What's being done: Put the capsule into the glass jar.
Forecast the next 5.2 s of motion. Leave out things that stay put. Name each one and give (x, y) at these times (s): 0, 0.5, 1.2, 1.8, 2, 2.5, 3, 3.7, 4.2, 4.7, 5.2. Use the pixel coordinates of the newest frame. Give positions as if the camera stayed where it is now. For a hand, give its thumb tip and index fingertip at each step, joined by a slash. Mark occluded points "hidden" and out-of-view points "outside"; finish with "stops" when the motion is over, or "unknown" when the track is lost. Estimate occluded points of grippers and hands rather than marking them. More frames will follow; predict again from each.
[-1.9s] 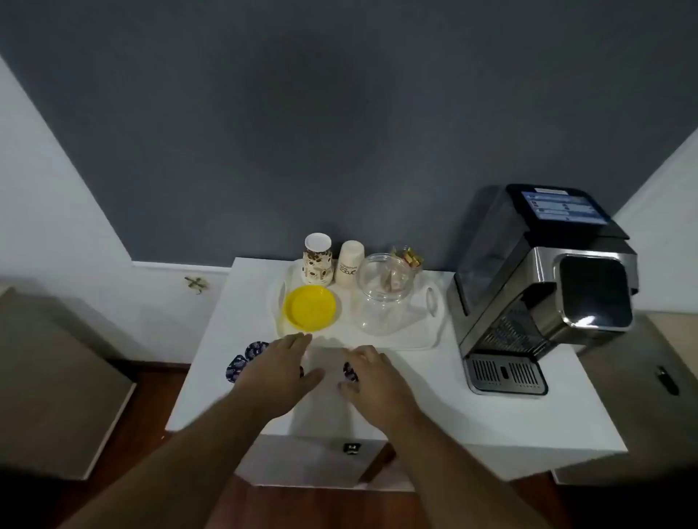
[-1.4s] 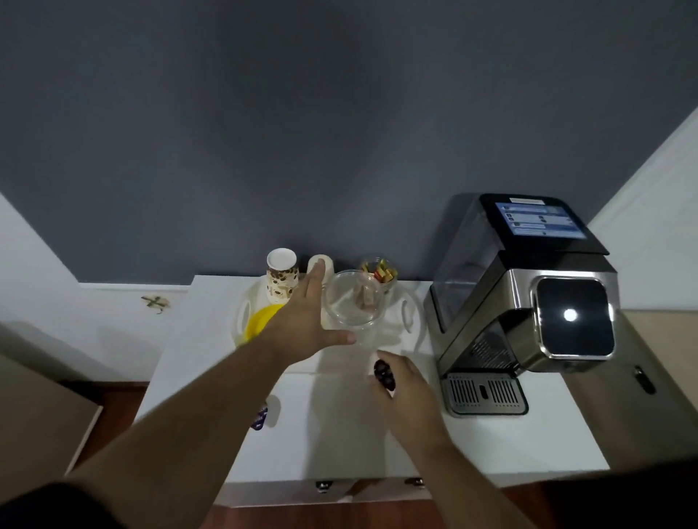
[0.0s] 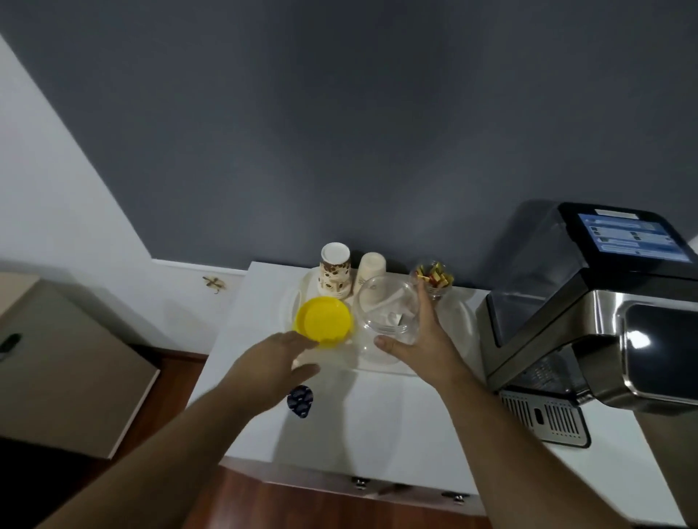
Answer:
clear glass jar: (387, 313) (383, 321) (382, 324) (359, 323) (357, 324) (363, 323) (359, 323) (350, 318) (350, 318) (360, 318) (371, 317)
dark blue patterned capsule: (300, 400) (320, 371) (368, 338) (341, 335) (338, 338) (341, 338) (342, 339) (336, 336) (336, 333) hidden hidden
dark blue patterned capsule: hidden hidden hidden (263, 372) (268, 371) (322, 314) hidden hidden hidden hidden hidden
dark blue patterned capsule: (240, 391) (240, 391) (240, 391) (240, 391) (240, 391) (240, 391) (240, 391) (258, 365) (317, 307) (345, 310) (351, 322)
left hand: (317, 363)/(316, 334) (328, 374)/(329, 350) (367, 305)/(376, 294) (277, 389)/(261, 355) (277, 378)/(267, 355) (335, 324)/(332, 294) (316, 315)/(316, 289) (270, 370)/(270, 353) (326, 311)/(325, 292) (347, 306)/(350, 294) (296, 321)/(299, 306)
right hand: (371, 340)/(413, 272) (365, 348)/(406, 280) (366, 354)/(390, 289) (342, 354)/(366, 285) (339, 355)/(365, 285) (342, 357)/(367, 287) (343, 358)/(368, 286) (335, 353)/(356, 283) (333, 350)/(355, 280) (343, 348)/(365, 279) (354, 346)/(376, 278)

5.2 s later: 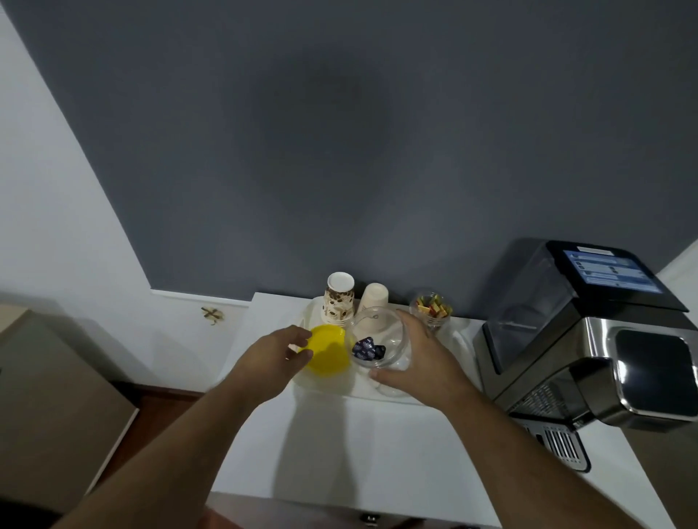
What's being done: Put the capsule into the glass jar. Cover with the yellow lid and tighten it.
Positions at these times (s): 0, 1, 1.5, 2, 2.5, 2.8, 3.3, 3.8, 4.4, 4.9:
clear glass jar: (380, 346) (407, 340) (398, 335) (402, 339) (406, 342) (407, 335) (394, 343) (389, 344) (395, 351) (372, 347)
yellow lid: (327, 349) (330, 333) (315, 304) (367, 310) (465, 322) (451, 309) (400, 299) (406, 303) (419, 318) (397, 315)
left hand: (308, 350)/(310, 335) (327, 358)/(324, 357) (311, 314)/(319, 316) (356, 309)/(372, 314) (407, 386)/(372, 326) (417, 374)/(394, 315) (417, 376)/(387, 314) (393, 376)/(380, 309) (388, 386)/(385, 310) (364, 385)/(369, 307)
right hand: (367, 374)/(386, 308) (392, 360)/(419, 311) (389, 342)/(426, 294) (358, 359)/(381, 278) (437, 352)/(478, 301) (425, 348)/(456, 295) (388, 345)/(406, 285) (388, 337)/(403, 283) (404, 341)/(416, 296) (385, 365)/(390, 300)

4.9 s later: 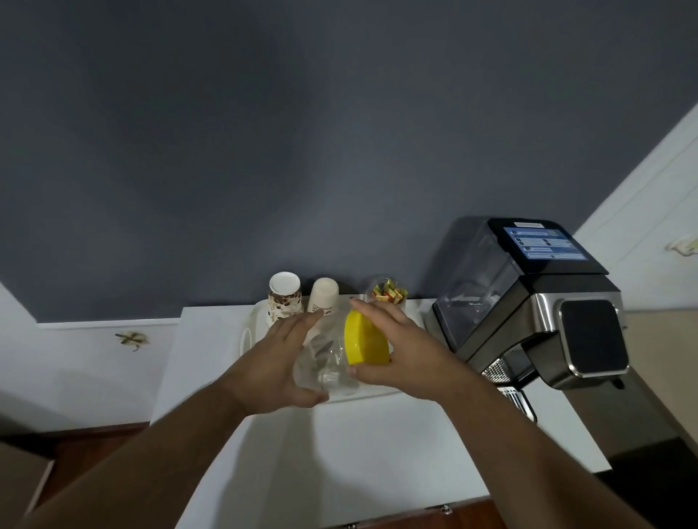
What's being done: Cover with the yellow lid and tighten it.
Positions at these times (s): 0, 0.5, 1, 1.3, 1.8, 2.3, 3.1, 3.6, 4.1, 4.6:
clear glass jar: (330, 353) (311, 360) (306, 378) (301, 365) (308, 353) (312, 350) stops
yellow lid: (366, 339) (357, 352) (353, 363) (357, 348) (347, 327) (352, 334) (343, 311) (342, 310) (342, 321) (344, 315)
left hand: (327, 396)/(321, 309) (309, 413)/(308, 309) (302, 435)/(305, 321) (297, 420)/(296, 308) (304, 399)/(296, 294) (311, 396)/(303, 295) (309, 386)/(297, 291) (314, 388)/(300, 292) (313, 393)/(298, 297) (308, 389)/(295, 296)
right hand: (349, 376)/(345, 302) (337, 389)/(330, 298) (344, 417)/(322, 317) (346, 404)/(329, 301) (337, 366)/(337, 280) (310, 300)/(327, 269) (333, 343)/(326, 272) (319, 321)/(326, 271) (319, 297)/(334, 263) (342, 336)/(347, 264)

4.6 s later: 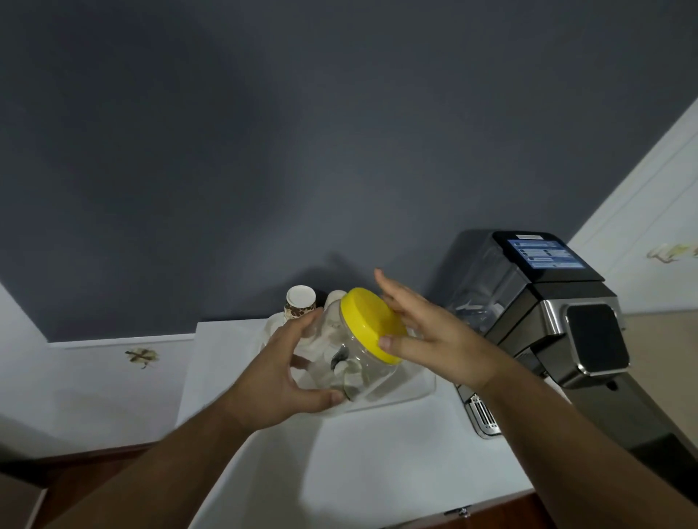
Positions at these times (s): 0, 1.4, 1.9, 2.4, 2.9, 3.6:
clear glass jar: (345, 354) (341, 348) (344, 349) (345, 345) (363, 354) (382, 351)
yellow lid: (373, 325) (367, 318) (369, 323) (369, 317) (372, 334) (390, 331)
left hand: (343, 396)/(323, 308) (339, 386)/(318, 307) (339, 391)/(324, 311) (343, 381)/(323, 309) (364, 390)/(338, 324) (378, 377)/(355, 336)
right hand: (374, 344)/(373, 278) (360, 330)/(366, 265) (355, 327)/(352, 267) (384, 269)/(370, 272) (364, 374)/(390, 301) (379, 363)/(408, 305)

